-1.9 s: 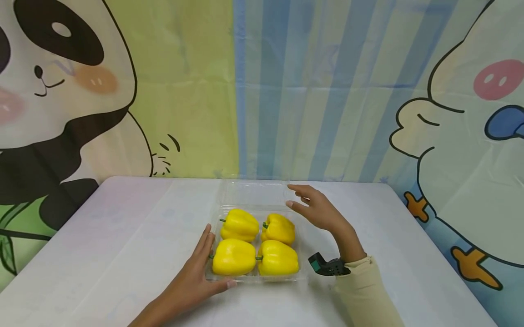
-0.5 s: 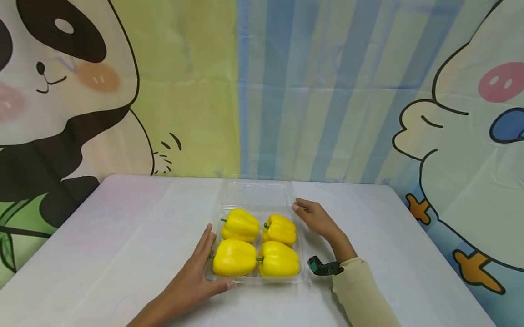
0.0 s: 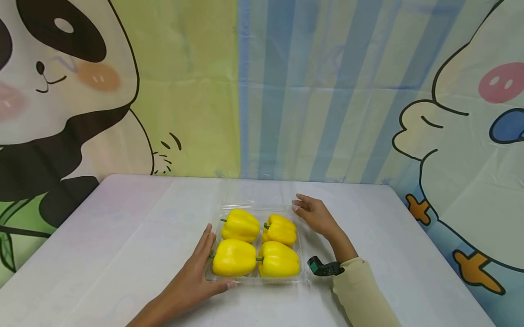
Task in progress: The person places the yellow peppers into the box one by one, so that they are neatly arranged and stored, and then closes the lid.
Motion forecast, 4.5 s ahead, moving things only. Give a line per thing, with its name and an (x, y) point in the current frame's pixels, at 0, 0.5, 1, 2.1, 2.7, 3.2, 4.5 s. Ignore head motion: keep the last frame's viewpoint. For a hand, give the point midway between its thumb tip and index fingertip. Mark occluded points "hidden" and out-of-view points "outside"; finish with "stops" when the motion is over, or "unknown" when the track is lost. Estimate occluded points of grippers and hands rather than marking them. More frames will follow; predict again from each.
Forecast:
right hand: (292, 202) (295, 195) (298, 189) (306, 178) (312, 177) (308, 178) (307, 202)

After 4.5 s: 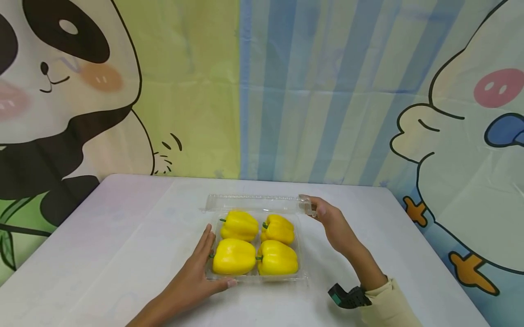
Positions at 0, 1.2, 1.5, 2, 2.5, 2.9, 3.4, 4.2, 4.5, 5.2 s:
clear plastic clamshell box with hinged lid: (258, 234) (256, 241) (256, 241) stops
left hand: (221, 254) (217, 251) (205, 234) (211, 247) (212, 248) (210, 249) (198, 256) (200, 268) stops
right hand: (305, 202) (302, 238) (300, 247) (296, 253) (297, 249) (298, 251) (299, 257) stops

